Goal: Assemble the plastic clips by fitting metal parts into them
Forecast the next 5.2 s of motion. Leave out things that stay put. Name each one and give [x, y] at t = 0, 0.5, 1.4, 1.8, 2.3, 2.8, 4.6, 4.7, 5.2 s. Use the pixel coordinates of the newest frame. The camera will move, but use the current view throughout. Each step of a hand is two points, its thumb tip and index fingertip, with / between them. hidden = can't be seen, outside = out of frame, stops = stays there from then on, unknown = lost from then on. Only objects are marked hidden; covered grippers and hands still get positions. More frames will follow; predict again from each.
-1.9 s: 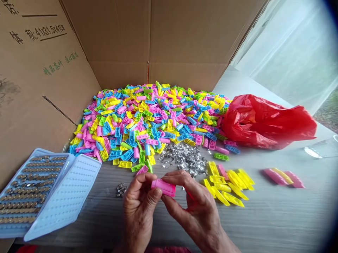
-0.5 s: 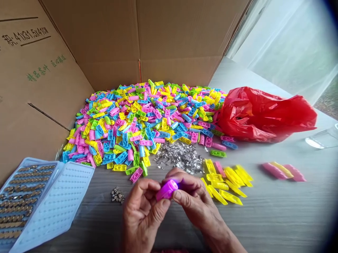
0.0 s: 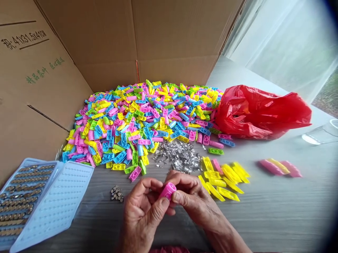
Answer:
pink plastic clip: [167, 193] [167, 192] [165, 193] [162, 197] [165, 206] [168, 201] hidden [260, 167] [260, 167]
left hand: [169, 195]/[165, 188] [166, 194]/[167, 179] [167, 195]/[167, 183] [168, 207]/[164, 184] [167, 213]/[168, 194] [171, 210]/[171, 192] [177, 204]/[180, 200] [173, 203]/[177, 199] [150, 185]/[153, 183]
right hand: [172, 197]/[168, 198] [174, 191]/[168, 194] [169, 199]/[167, 199] [169, 201]/[160, 193] [170, 214]/[165, 206] [179, 207]/[172, 194] [219, 159]/[215, 155] [178, 152]/[174, 157] [157, 145]/[159, 154]

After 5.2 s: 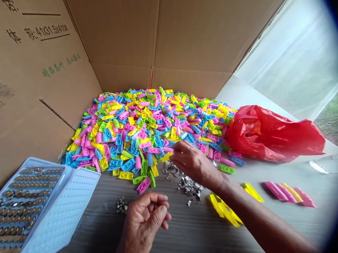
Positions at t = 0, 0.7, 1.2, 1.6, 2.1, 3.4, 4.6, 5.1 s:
yellow plastic clip shell: [167, 157] [174, 212] [147, 232] outside [155, 229] [164, 221] [175, 217] [175, 217]
left hand: [167, 203]/[168, 200] [172, 218]/[173, 201] [143, 229]/[148, 212] outside/[136, 233] [152, 227]/[157, 212] [163, 226]/[162, 206] [173, 223]/[172, 204] [172, 222]/[173, 206]
right hand: [172, 157]/[173, 166] [197, 206]/[197, 209] [198, 209]/[194, 208] [202, 182]/[197, 182] [179, 173]/[180, 182] [193, 186]/[197, 183] [188, 217]/[188, 217] [189, 220]/[190, 219]

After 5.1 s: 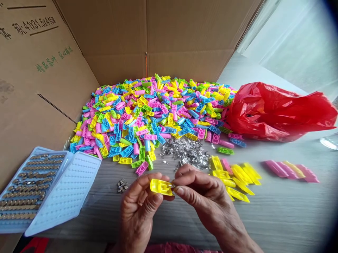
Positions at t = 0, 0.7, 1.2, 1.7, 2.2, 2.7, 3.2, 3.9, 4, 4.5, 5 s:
small metal part with wire legs: [171, 186] [172, 187] [176, 189] [176, 189] [176, 191] [172, 188] hidden hidden hidden hidden hidden
left hand: [159, 191]/[160, 179] [159, 192]/[161, 178] [161, 192]/[162, 178] [160, 192]/[162, 178] [161, 190]/[162, 177] [161, 188]/[162, 177] [168, 184]/[165, 180] [165, 183]/[162, 179] [164, 184]/[161, 180] [165, 188]/[163, 185] [152, 217]/[150, 195]
right hand: [174, 190]/[175, 188] [174, 190]/[175, 192] [178, 192]/[176, 195] [178, 192]/[177, 198] [179, 194]/[176, 195] [180, 192]/[166, 191] [171, 194]/[166, 197] [171, 196]/[170, 197] [171, 195]/[168, 196] [167, 196]/[165, 191] [165, 191]/[164, 187]

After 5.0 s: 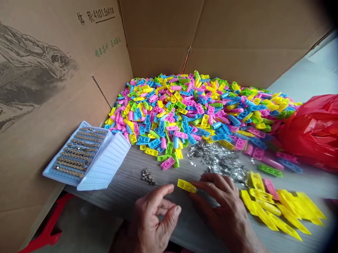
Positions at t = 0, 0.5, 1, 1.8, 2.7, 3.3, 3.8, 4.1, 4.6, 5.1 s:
yellow plastic clip shell: [187, 186] [183, 186] [179, 186] stops
small silver button cells: hidden hidden hidden [128, 194] [168, 188] [178, 194] [187, 198] [190, 203] [188, 208] [188, 212]
left hand: [178, 210]/[177, 189] [144, 196]/[145, 197] [141, 190]/[144, 190] [130, 192]/[133, 194] [167, 186]/[167, 186] [186, 193]/[186, 201] [185, 194]/[184, 199] [185, 195]/[180, 201] [187, 207]/[180, 207] [186, 212]/[182, 210]
right hand: [192, 190]/[191, 185] [160, 191]/[159, 189] [157, 185]/[153, 188] [158, 176]/[155, 182] [175, 189]/[173, 190] [191, 197]/[184, 203] [188, 206]/[183, 198] [194, 211]/[190, 203] [192, 214]/[186, 208] [189, 218]/[184, 217]

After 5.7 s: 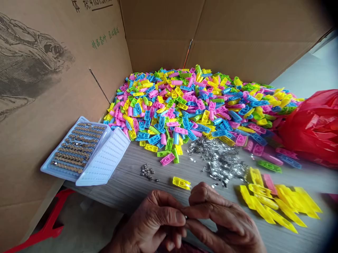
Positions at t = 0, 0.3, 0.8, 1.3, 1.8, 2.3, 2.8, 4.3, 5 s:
yellow plastic clip shell: [182, 183] [182, 183] [182, 183] [182, 183] [182, 183] [182, 183] [182, 183] [198, 197] [203, 198]
small silver button cells: [185, 217] [160, 209] [147, 196] [188, 195] [219, 209] [219, 215] hidden [214, 199] [213, 198]
left hand: [185, 218]/[183, 220] [159, 207]/[159, 210] [149, 198]/[148, 194] [193, 197]/[189, 193] [226, 211]/[213, 209] [223, 216]/[207, 214] [219, 213]/[204, 215] [200, 201]/[211, 196] [211, 196]/[213, 194]
right hand: [185, 220]/[174, 214] [170, 199]/[164, 189] [158, 181]/[157, 188] [191, 195]/[192, 200] [224, 214]/[214, 209] [224, 223]/[211, 213] [219, 220]/[205, 218] [212, 200]/[210, 198] [217, 199]/[208, 195]

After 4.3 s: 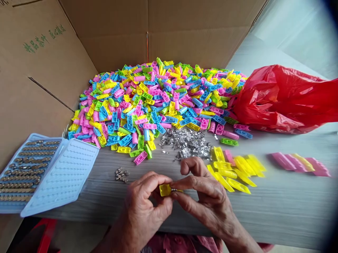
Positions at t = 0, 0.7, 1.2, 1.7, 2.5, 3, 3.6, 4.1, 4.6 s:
yellow plastic clip shell: [168, 190] [168, 191] [173, 181] [171, 184] [165, 181] [166, 182] [168, 190] [167, 193] [173, 186]
left hand: [166, 194]/[175, 187] [170, 188]/[173, 185] [173, 184]/[174, 184] [174, 186]/[171, 186] [167, 185]/[164, 185] [171, 187]/[166, 186] [175, 192]/[167, 190] [171, 195]/[166, 192] [181, 200]/[176, 181]
right hand: [174, 191]/[169, 191] [177, 189]/[166, 188] [179, 184]/[165, 182] [175, 190]/[167, 178] [171, 200]/[162, 181] [178, 199]/[161, 180] [179, 194]/[167, 183] [178, 198]/[166, 189] [182, 192]/[179, 179]

